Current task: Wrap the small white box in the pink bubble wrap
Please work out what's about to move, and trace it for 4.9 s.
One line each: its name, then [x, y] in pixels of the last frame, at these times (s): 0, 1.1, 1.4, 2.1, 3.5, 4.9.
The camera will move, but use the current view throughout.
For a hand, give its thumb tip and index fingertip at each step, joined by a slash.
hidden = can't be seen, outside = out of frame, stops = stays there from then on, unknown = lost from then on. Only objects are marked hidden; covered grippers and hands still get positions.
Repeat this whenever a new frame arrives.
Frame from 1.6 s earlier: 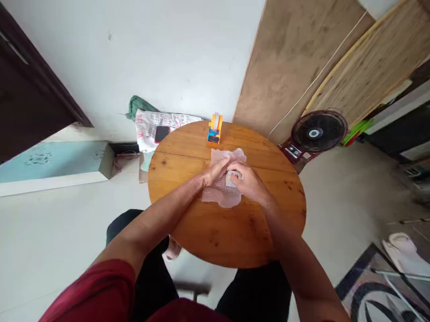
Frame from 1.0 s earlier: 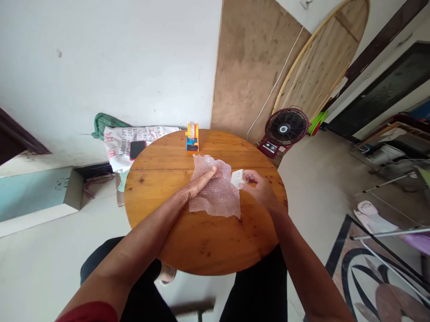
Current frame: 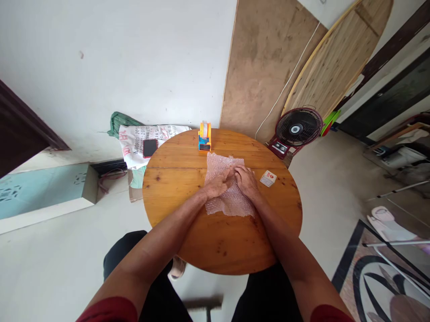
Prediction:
left hand: [233, 184]/[239, 169] [229, 193]/[222, 171] [229, 193]/[221, 171] [234, 195]/[229, 176] [233, 196]/[228, 176] unknown
right hand: [237, 173]/[233, 170] [236, 174]/[236, 165] [236, 174]/[235, 165] [236, 174]/[236, 165] [240, 173]/[237, 166] [254, 169]/[252, 159]

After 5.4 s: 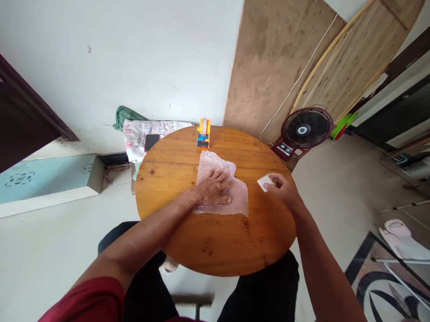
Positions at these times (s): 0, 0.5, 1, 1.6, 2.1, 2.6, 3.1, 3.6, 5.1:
small white box: [265, 183] [216, 180] [232, 172] [227, 178] [226, 179] [226, 179] [225, 180] [226, 179] hidden
pink bubble wrap sheet: [220, 185] [221, 184] [221, 184] [221, 185] [219, 186] [220, 185] [219, 186] [219, 187] [229, 175]
right hand: [264, 185]/[265, 176] [220, 184]/[214, 173] [234, 175]/[231, 164] [230, 185]/[226, 171] [229, 186]/[225, 173] [230, 186]/[225, 172] [230, 186]/[224, 174] [230, 186]/[225, 175] [234, 178]/[232, 167]

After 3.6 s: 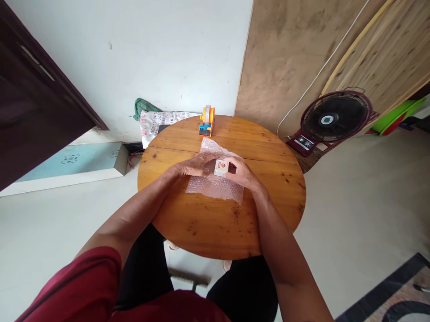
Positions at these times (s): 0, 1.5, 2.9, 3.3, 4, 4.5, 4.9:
pink bubble wrap sheet: [215, 175] [224, 163] [223, 161] [222, 158] [221, 159] [221, 157] [223, 156]
left hand: [207, 173]/[222, 158] [217, 162]/[216, 163] [221, 166]/[218, 166] [220, 165]/[218, 165] [209, 168]/[198, 171] [216, 168]/[210, 170] [218, 165]/[216, 165]
right hand: [225, 174]/[221, 164] [228, 166]/[228, 155] [233, 164]/[229, 160] [222, 168]/[220, 167] [223, 167]/[220, 171] [223, 167]/[219, 169] [221, 168]/[217, 168]

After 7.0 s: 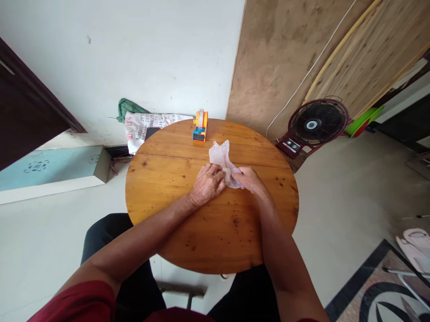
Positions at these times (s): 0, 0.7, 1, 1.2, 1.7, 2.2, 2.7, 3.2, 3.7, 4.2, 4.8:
left hand: [224, 178]/[226, 176] [224, 180]/[228, 175] [225, 180]/[229, 174] [224, 180]/[229, 175] [222, 180]/[224, 170] [226, 174]/[216, 176] [224, 180]/[216, 181] [221, 182]/[219, 182] [221, 182]/[219, 183] [222, 182]/[221, 183] [222, 183]/[231, 177]
right hand: [232, 175]/[233, 178] [229, 169]/[233, 176] [228, 167]/[231, 175] [227, 167]/[230, 175] [226, 179]/[224, 178] [225, 180]/[223, 178] [223, 190]/[221, 185] [237, 167]/[231, 159] [231, 171]/[224, 168] [230, 171]/[222, 163] [231, 172]/[224, 170]

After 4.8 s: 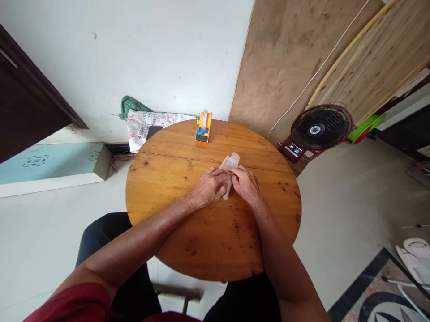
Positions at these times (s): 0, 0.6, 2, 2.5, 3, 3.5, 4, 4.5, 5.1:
right hand: [233, 175]/[226, 173] [237, 159]/[237, 149] [240, 158]/[240, 152] [241, 160]/[243, 158] [235, 161]/[236, 162] [234, 164]/[234, 165] [235, 160]/[236, 164] [230, 160]/[235, 164] [230, 159]/[235, 164]

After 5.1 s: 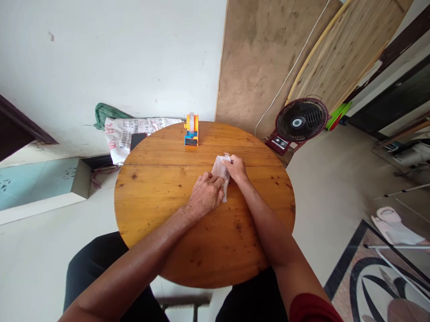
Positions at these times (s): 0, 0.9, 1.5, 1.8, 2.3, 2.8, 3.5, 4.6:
pink bubble wrap sheet: [220, 176] [218, 172] [216, 178] [216, 181] [216, 186] [215, 188] [212, 194] [215, 177]
left hand: [220, 188]/[225, 184] [219, 186]/[222, 181] [216, 185]/[207, 173] [217, 185]/[210, 170] [215, 185]/[213, 177] [216, 186]/[216, 180] [202, 202]/[212, 181] [216, 172]/[218, 178]
right hand: [223, 161]/[228, 165] [218, 158]/[224, 161] [217, 169]/[223, 171] [216, 176]/[221, 178] [217, 186]/[222, 189] [217, 190]/[220, 192] [220, 203]/[212, 201] [217, 181]/[219, 163]

